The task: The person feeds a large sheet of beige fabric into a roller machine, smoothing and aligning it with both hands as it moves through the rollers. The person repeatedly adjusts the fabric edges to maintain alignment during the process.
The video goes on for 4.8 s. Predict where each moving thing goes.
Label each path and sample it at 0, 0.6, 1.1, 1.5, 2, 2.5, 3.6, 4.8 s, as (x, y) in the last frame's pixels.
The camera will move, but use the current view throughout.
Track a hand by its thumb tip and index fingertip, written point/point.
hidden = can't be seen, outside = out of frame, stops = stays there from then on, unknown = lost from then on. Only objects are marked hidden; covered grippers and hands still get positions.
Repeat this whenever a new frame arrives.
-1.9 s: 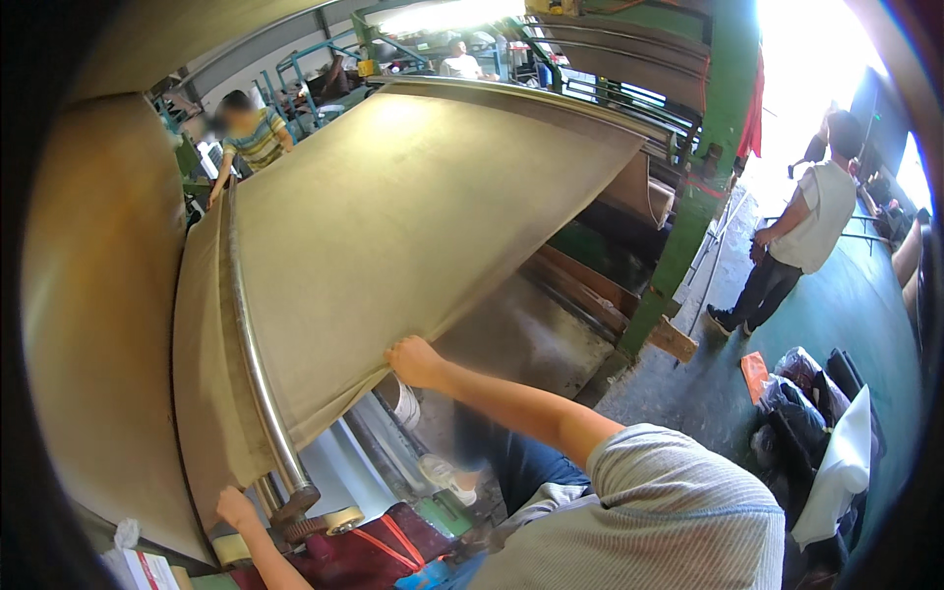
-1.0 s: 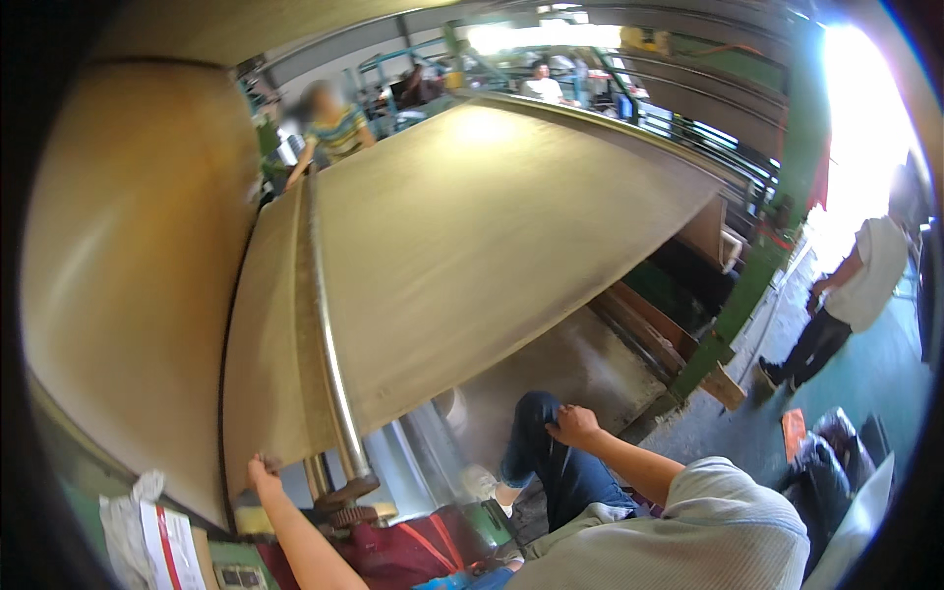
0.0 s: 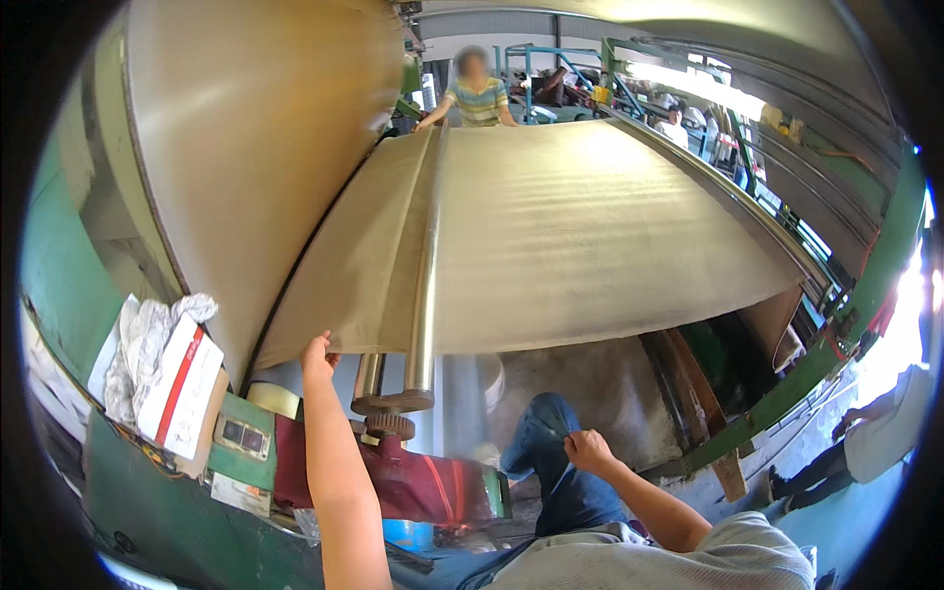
large beige fabric sheet: (524, 236) (536, 237) (531, 237) (529, 236) (525, 237) (519, 240) (506, 246) (530, 244)
left hand: (326, 340)/(327, 333) (322, 339)/(325, 332) (321, 336)/(323, 337) (304, 344)/(306, 337) (310, 344)/(316, 340) (317, 338)/(319, 336) (325, 343)/(330, 340) (306, 346)/(309, 340)
right hand: (569, 439)/(577, 444) (444, 369)/(456, 367) (359, 339)/(365, 328) (371, 333)/(371, 319) (374, 336)/(371, 321) (369, 345)/(363, 326) (369, 353)/(359, 342) (598, 343)/(597, 342)

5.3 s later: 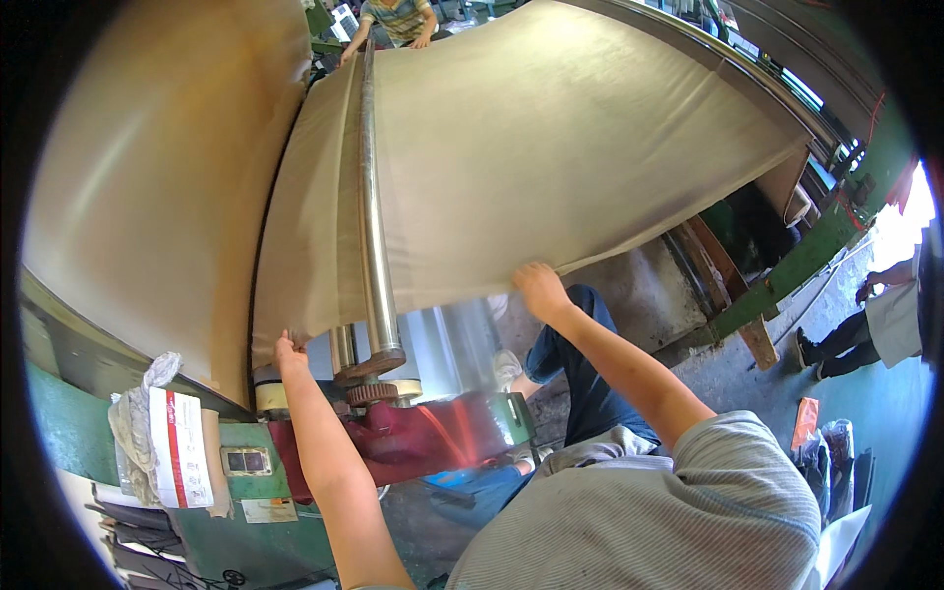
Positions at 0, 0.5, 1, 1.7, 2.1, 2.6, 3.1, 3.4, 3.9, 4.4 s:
large beige fabric sheet: (472, 162) (477, 150) (477, 147) (469, 162) (463, 168) (458, 166) (465, 170) (461, 169) (441, 167) (457, 181)
left hand: (283, 334)/(284, 326) (289, 335)/(288, 327) (300, 323)/(300, 311) (283, 333)/(283, 323) (289, 326)/(288, 315) (286, 335)/(283, 324) (279, 341)/(280, 333) (280, 339)/(280, 334) (292, 329)/(292, 323) (288, 332)/(288, 323)
right hand: (523, 287)/(521, 283) (477, 294)/(473, 290) (498, 256)/(488, 247) (524, 253)/(520, 250) (489, 263)/(481, 258) (561, 225)/(557, 223) (504, 266)/(500, 264) (472, 271)/(467, 268) (541, 213)/(532, 204) (531, 253)/(528, 250)

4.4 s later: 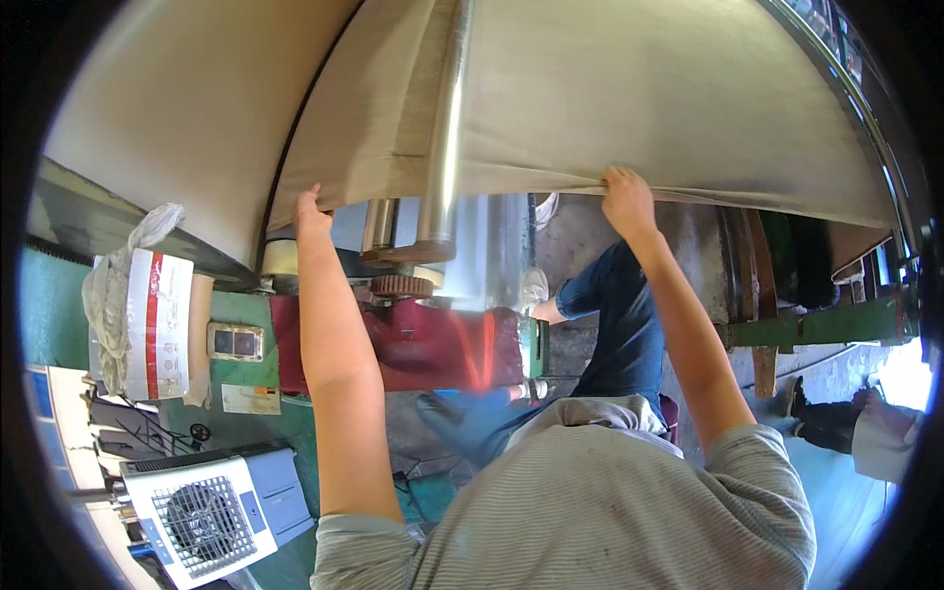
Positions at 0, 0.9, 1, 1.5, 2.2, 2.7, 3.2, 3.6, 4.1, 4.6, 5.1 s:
large beige fabric sheet: (558, 81) (554, 72) (561, 76) (563, 79) (553, 78) (557, 79) (566, 62) (560, 61) (569, 59) stops
left hand: (313, 195)/(315, 185) (315, 196)/(320, 180) (325, 189)/(333, 172) (309, 196)/(315, 184) (326, 188)/(332, 174) (320, 191)/(325, 180) (317, 196)/(321, 186) (307, 203)/(309, 197) (317, 196)/(321, 185) (316, 197)/(320, 186) (311, 200)/(312, 191)
right hand: (613, 185)/(611, 182) (679, 158)/(678, 154) (671, 171)/(670, 169) (603, 180)/(603, 175) (627, 165)/(623, 154) (628, 186)/(630, 187) (572, 189)/(572, 187) (540, 195)/(534, 189) (663, 185)/(663, 185) (602, 192)/(601, 191) (562, 192)/(557, 182)

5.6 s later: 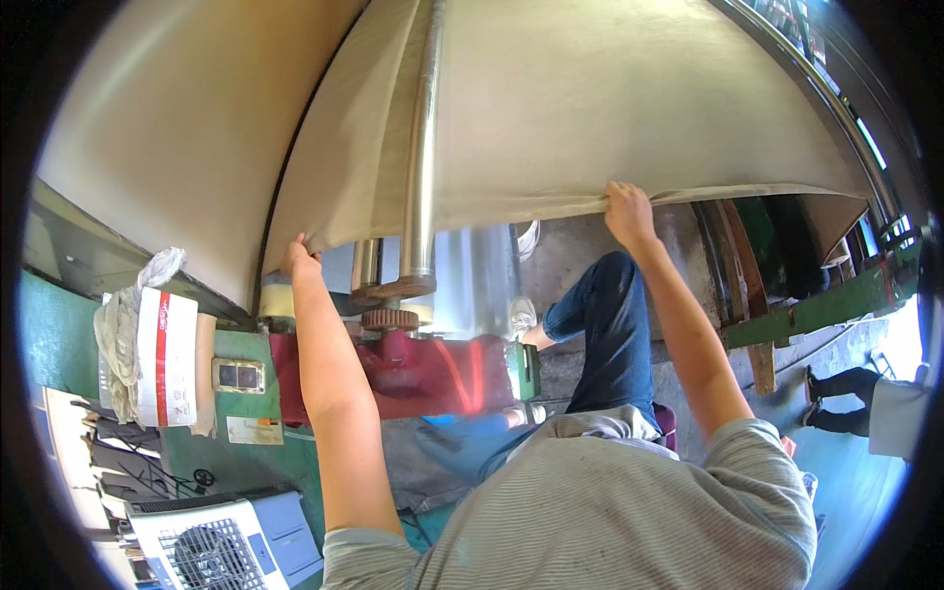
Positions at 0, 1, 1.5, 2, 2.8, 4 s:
left hand: (299, 242)/(302, 234) (315, 236)/(318, 220) (300, 243)/(302, 231) (300, 244)/(301, 232) (304, 236)/(309, 223) (300, 241)/(301, 228)
right hand: (615, 200)/(612, 197) (598, 185)/(595, 170) (599, 203)/(597, 201) (539, 209)/(536, 205) (603, 200)/(600, 198) (612, 195)/(611, 195)

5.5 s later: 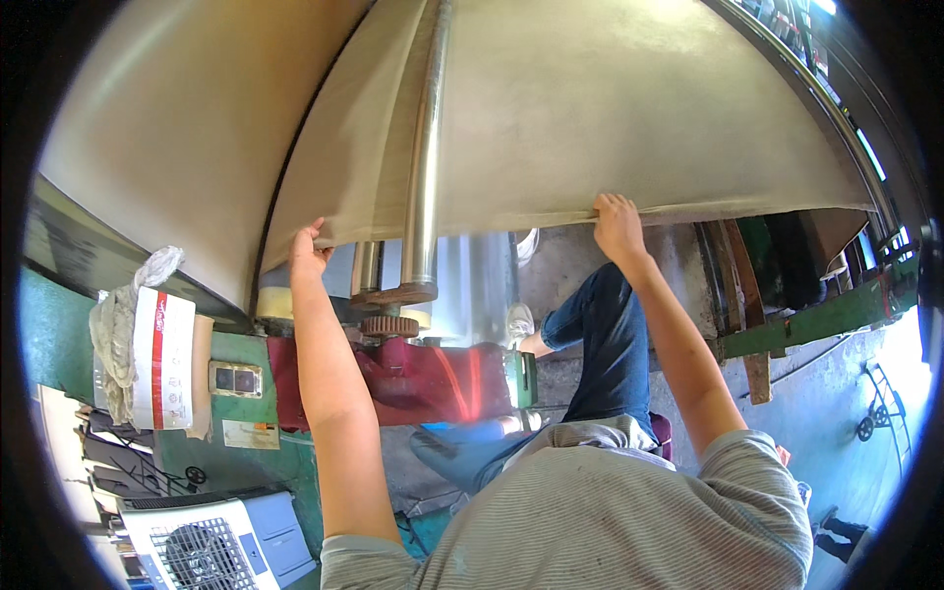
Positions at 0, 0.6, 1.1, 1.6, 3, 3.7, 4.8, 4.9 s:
left hand: (311, 234)/(316, 220) (303, 241)/(305, 227) (311, 236)/(314, 223) (297, 245)/(297, 234) (304, 241)/(306, 228) (319, 235)/(323, 221) (310, 245)/(313, 229) (317, 238)/(321, 223)
right hand: (604, 211)/(600, 208) (530, 224)/(526, 221) (611, 193)/(608, 187) (562, 223)/(559, 221) (563, 227)/(562, 227) (600, 198)/(595, 183) (580, 214)/(572, 205) (640, 195)/(638, 186)

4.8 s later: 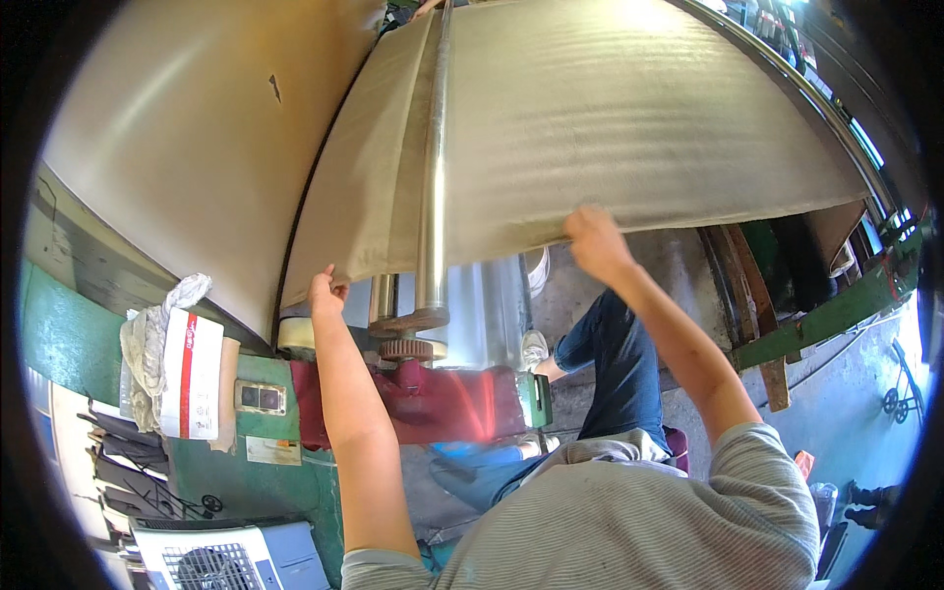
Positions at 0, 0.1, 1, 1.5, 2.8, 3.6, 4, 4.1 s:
large beige fabric sheet: (537, 127) (539, 126) (637, 120) (645, 98) (637, 114) (585, 112) (584, 113) (573, 111)
right hand: (580, 237)/(572, 229) (636, 214)/(633, 206) (547, 275)/(548, 268) (631, 202)/(635, 200) (619, 221)/(620, 217) (535, 258)/(534, 251) (591, 224)/(589, 219) (624, 208)/(622, 204)

